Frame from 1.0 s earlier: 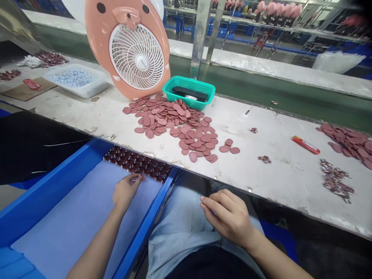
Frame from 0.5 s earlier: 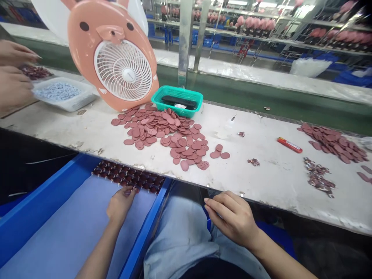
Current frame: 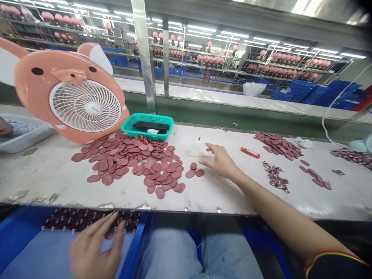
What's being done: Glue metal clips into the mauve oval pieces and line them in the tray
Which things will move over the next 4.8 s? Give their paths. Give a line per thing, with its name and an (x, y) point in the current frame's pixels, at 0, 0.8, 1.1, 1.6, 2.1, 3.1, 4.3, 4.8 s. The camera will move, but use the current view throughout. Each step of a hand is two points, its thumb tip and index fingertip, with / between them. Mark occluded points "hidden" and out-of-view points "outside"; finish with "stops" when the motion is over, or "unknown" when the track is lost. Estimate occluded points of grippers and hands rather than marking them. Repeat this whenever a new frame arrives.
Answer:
clear plastic glue bottle: (196, 149) (195, 219) (200, 233) (239, 263) (229, 265) (227, 262) (201, 150) (201, 149)
mauve oval piece: (160, 193) (175, 239) (170, 251) (170, 262) (173, 263) (171, 265) hidden hidden
small metal clip: hidden hidden hidden hidden (181, 144) (181, 144) (181, 144) (208, 132)
left hand: (133, 222)/(128, 210) (176, 243)/(175, 228) (168, 255)/(169, 236) (163, 271)/(172, 243) (168, 274)/(174, 246) (167, 273)/(174, 247) unknown
right hand: (200, 159)/(204, 146) (176, 250)/(180, 220) (198, 240)/(194, 217) outside/(220, 241) (235, 276)/(214, 244) (229, 269)/(214, 241) (195, 158)/(197, 149) (216, 117)/(219, 116)

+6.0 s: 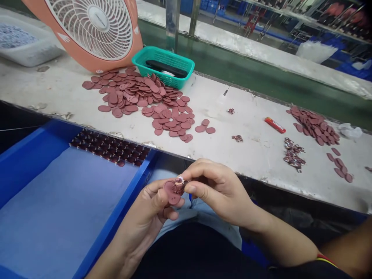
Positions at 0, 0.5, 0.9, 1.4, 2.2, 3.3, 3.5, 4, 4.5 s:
mauve oval piece: (172, 192) (172, 192) (172, 190) (167, 191) (164, 189) (161, 189) (161, 190) (162, 190) (146, 166)
small metal clip: (180, 182) (174, 189) (172, 187) (163, 193) (153, 191) (152, 196) (148, 199) (147, 195) (120, 173)
left hand: (169, 188)/(178, 186) (168, 188)/(177, 187) (168, 184)/(175, 187) (165, 187)/(171, 189) (165, 187)/(169, 185) (161, 188)/(165, 188) (159, 188)/(166, 187) (157, 186)/(164, 190) (149, 179)/(143, 179)
right hand: (184, 188)/(178, 185) (180, 192)/(174, 189) (180, 188)/(174, 186) (176, 195)/(170, 192) (172, 193)/(166, 192) (168, 194)/(162, 193) (167, 204)/(161, 186) (168, 194)/(160, 186) (149, 179)/(142, 171)

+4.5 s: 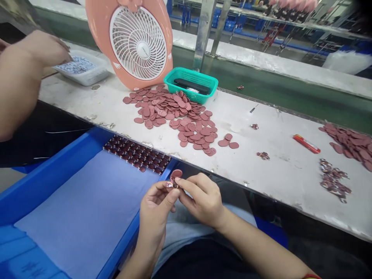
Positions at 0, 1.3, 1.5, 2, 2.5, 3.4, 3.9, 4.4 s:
mauve oval piece: (176, 176) (146, 172) stops
small metal clip: (170, 184) (141, 173) (140, 173) hidden hidden hidden hidden hidden
left hand: (181, 189)/(173, 188) (147, 172)/(143, 171) (148, 171)/(144, 171) (142, 168)/(137, 168) (138, 170)/(134, 168) (139, 169)/(136, 168) (137, 165)/(133, 165) (179, 165)/(180, 155)
right hand: (179, 189)/(174, 181) (202, 193)/(198, 190) (202, 193)/(199, 190) (205, 192)/(201, 189) (206, 192)/(201, 189) (217, 189)/(213, 184) (231, 178)/(227, 173) (238, 131)/(250, 119)

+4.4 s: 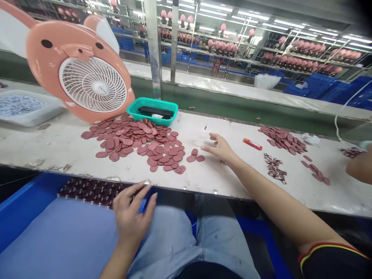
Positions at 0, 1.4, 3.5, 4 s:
clear plastic glue bottle: (202, 138) (204, 203) (227, 234) (221, 229)
mauve oval piece: hidden (183, 223) (172, 232) (171, 233)
left hand: (152, 193)/(150, 183) (184, 229)/(183, 215) (168, 239)/(175, 219) (166, 240)/(175, 221)
right hand: (201, 146)/(209, 134) (195, 212)/(194, 198) (223, 246)/(208, 219) (222, 236)/(210, 214)

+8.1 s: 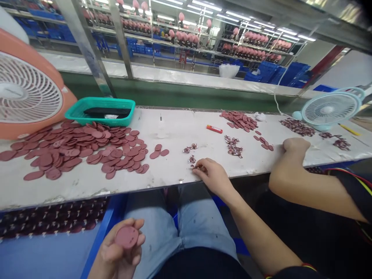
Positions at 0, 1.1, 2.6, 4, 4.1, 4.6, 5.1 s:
mauve oval piece: (127, 237) (133, 238) (123, 253) (106, 258) (105, 256) (87, 237) (81, 241)
small metal clip: (193, 167) (142, 230) (136, 256) (120, 255) (120, 253) (94, 246) (75, 247)
left hand: (122, 239)/(131, 219) (128, 234)/(147, 233) (129, 245)/(145, 240) (115, 249)/(129, 244) (111, 247)/(127, 243) (101, 244)/(101, 247) (86, 237)/(84, 243)
right hand: (195, 170)/(195, 170) (145, 236)/(141, 231) (142, 256)/(129, 260) (124, 258)/(119, 259) (124, 257)/(117, 256) (106, 245)/(99, 240) (123, 241)/(117, 240)

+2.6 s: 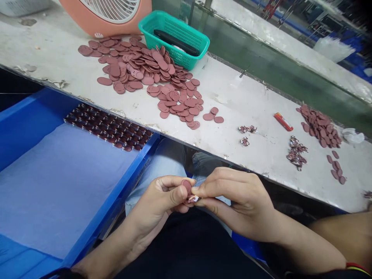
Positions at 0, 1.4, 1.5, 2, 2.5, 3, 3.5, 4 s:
mauve oval piece: (187, 190) (168, 184) (167, 181) (145, 155) (124, 153) (130, 153) (129, 153) hidden
small metal clip: (193, 198) (172, 187) (172, 185) (143, 164) (118, 155) (123, 154) (123, 154) hidden
left hand: (192, 186)/(194, 188) (170, 180)/(175, 181) (167, 177)/(173, 179) (150, 167)/(146, 168) (127, 153)/(123, 156) (132, 153)/(129, 152) (132, 151)/(129, 153) (156, 139)/(155, 128)
right hand: (198, 201)/(192, 199) (178, 191)/(174, 190) (177, 190)/(172, 186) (152, 169)/(148, 163) (161, 173)/(157, 170) (173, 170)/(169, 167) (182, 166)/(176, 163) (228, 95)/(246, 81)

